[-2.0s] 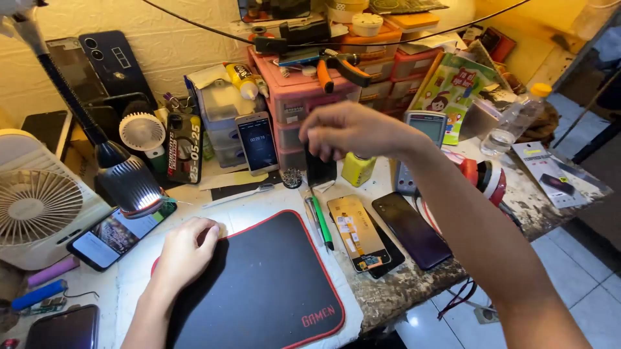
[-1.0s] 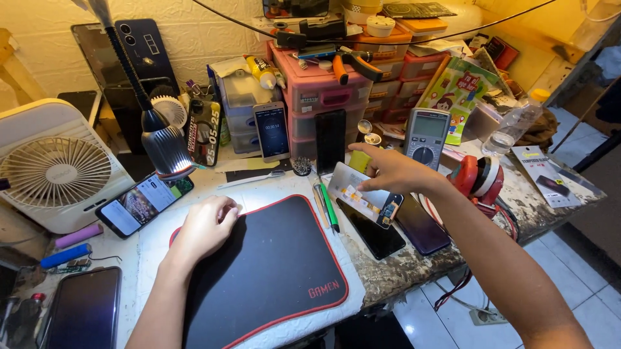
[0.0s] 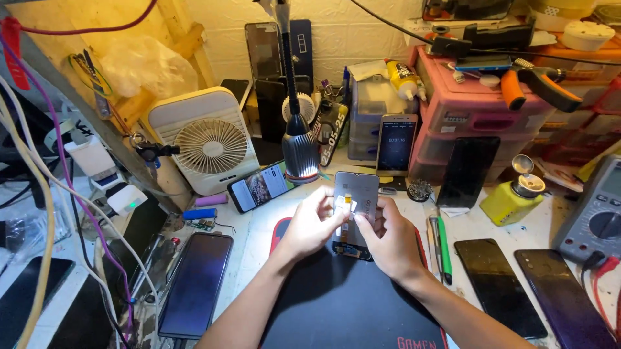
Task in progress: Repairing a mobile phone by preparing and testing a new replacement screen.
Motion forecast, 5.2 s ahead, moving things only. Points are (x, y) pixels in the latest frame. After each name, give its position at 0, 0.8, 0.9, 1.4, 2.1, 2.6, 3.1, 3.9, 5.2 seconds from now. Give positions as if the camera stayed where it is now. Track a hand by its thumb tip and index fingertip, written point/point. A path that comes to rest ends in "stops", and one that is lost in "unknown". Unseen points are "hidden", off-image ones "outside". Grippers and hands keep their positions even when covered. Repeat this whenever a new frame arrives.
left hand: (351, 211)/(349, 200) (348, 198)/(347, 197) (346, 198)/(348, 195) (342, 200)/(347, 201) (340, 195)/(348, 203) (340, 189)/(345, 198) (345, 198)/(348, 195) stops
right hand: (360, 217)/(367, 207) (354, 228)/(361, 214) (353, 230)/(360, 213) (353, 232)/(361, 215) (349, 234)/(356, 220) (355, 216)/(356, 208) (360, 207)/(358, 202) (360, 207)/(358, 204) (361, 210)/(361, 214)

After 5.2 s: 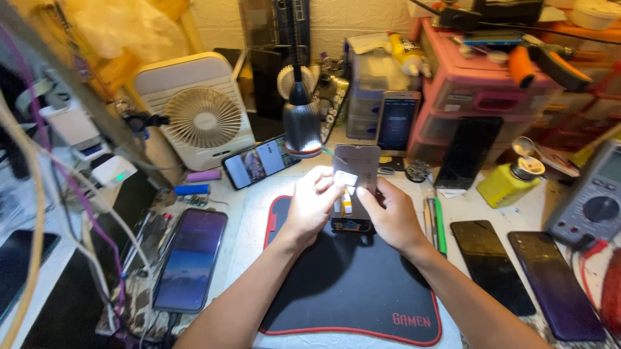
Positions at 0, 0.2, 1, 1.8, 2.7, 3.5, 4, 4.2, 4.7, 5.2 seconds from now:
replacement phone screen with flex cable: (355, 189) (354, 191) (358, 198) (350, 221) (368, 213) stops
dark smartphone with charging cable: (190, 260) (190, 260) (190, 260) (219, 240) (330, 220) (325, 213) (330, 209) stops
left hand: (344, 179)/(343, 169) (344, 180)/(342, 177) (224, 271)/(190, 211) (231, 266)/(178, 245) (354, 239)/(300, 203) (293, 179)/(321, 165) (317, 230)/(306, 166) stops
right hand: (359, 189)/(358, 194) (363, 191)/(367, 173) (365, 194)/(367, 175) (351, 213)/(347, 196) (343, 216)/(321, 238) (325, 234)/(317, 230) (323, 234)/(325, 225) (318, 240)/(326, 228) (330, 240)/(322, 228) (330, 238)/(322, 229)

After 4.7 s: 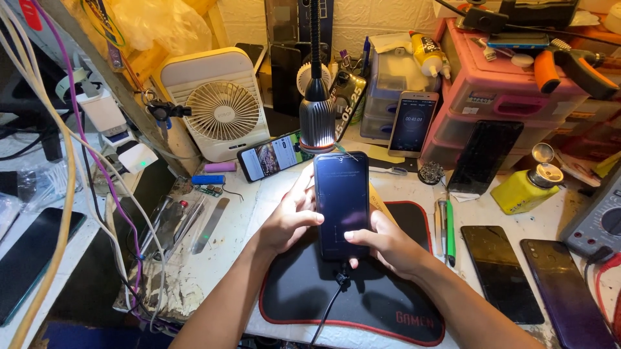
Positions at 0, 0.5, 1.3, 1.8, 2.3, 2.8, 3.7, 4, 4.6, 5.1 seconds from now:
replacement phone screen with flex cable: (380, 208) (380, 208) (380, 208) (380, 208) (380, 208) (363, 213) (341, 267) stops
dark smartphone with charging cable: (343, 206) (344, 207) (338, 208) (333, 207) (322, 198) (309, 195) (305, 195) (308, 195) stops
left hand: (330, 221)/(320, 159) (329, 222)/(323, 159) (330, 206)/(322, 157) (315, 191)/(317, 153) (300, 177)/(300, 145) (281, 168)/(287, 145) (272, 169)/(285, 147) (273, 169)/(286, 148) (280, 178)/(291, 149) (285, 179)/(295, 146)
right hand: (341, 235)/(333, 223) (340, 233)/(333, 224) (338, 237)/(331, 222) (335, 236)/(327, 209) (338, 237)/(331, 199) (357, 231)/(353, 209) (314, 216)/(320, 179) (325, 228)/(336, 189) (320, 230)/(325, 187) (321, 224)/(324, 183)

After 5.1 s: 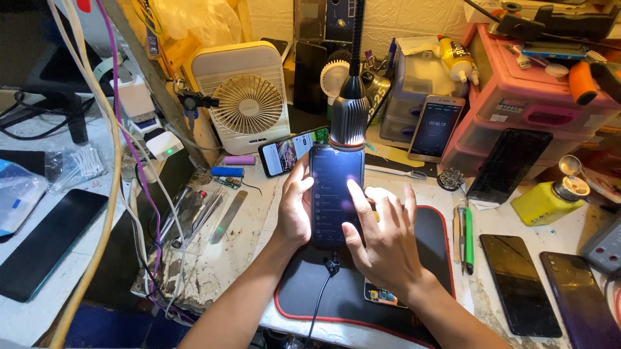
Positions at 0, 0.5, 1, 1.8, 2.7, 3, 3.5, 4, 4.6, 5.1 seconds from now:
dark smartphone with charging cable: (337, 197) (337, 198) (349, 205) (350, 206) (337, 199) (338, 199) (343, 199) (361, 187) stops
left hand: (312, 176)/(323, 144) (312, 173)/(321, 148) (327, 176)/(335, 148) (328, 177)/(336, 151) (312, 174)/(318, 148) (312, 174)/(319, 148) (323, 174)/(326, 147) (350, 230)/(348, 170) (349, 228)/(345, 170) (357, 227)/(355, 171)
right hand: (347, 223)/(352, 182) (361, 216)/(376, 175) (373, 214)/(379, 167) (376, 207)/(383, 166) (341, 242)/(347, 191) (341, 241)/(344, 192) (348, 219)/(345, 190) (357, 235)/(366, 184) (356, 241)/(362, 187) (365, 230)/(366, 185)

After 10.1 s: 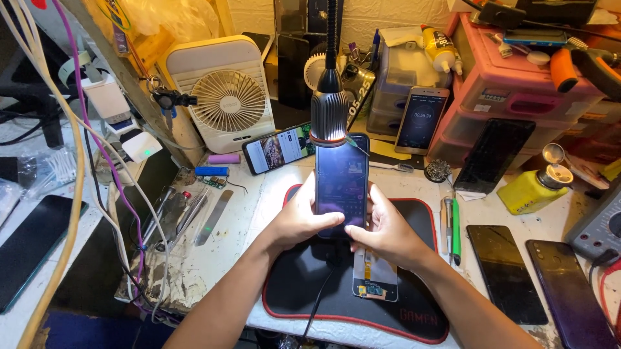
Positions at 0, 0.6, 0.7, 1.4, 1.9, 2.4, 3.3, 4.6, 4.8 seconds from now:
left hand: (346, 220)/(339, 170) (333, 216)/(330, 165) (337, 216)/(332, 165) (332, 222)/(334, 168) (334, 220)/(337, 166) (334, 215)/(342, 168) (337, 199)/(346, 164) (341, 211)/(342, 170) (339, 205)/(339, 169)
right hand: (346, 233)/(347, 185) (350, 222)/(347, 180) (350, 219)/(347, 180) (359, 201)/(346, 181) (359, 200)/(346, 182) (351, 210)/(345, 186) (352, 210)/(345, 186) (351, 220)/(343, 186) (350, 219)/(342, 186)

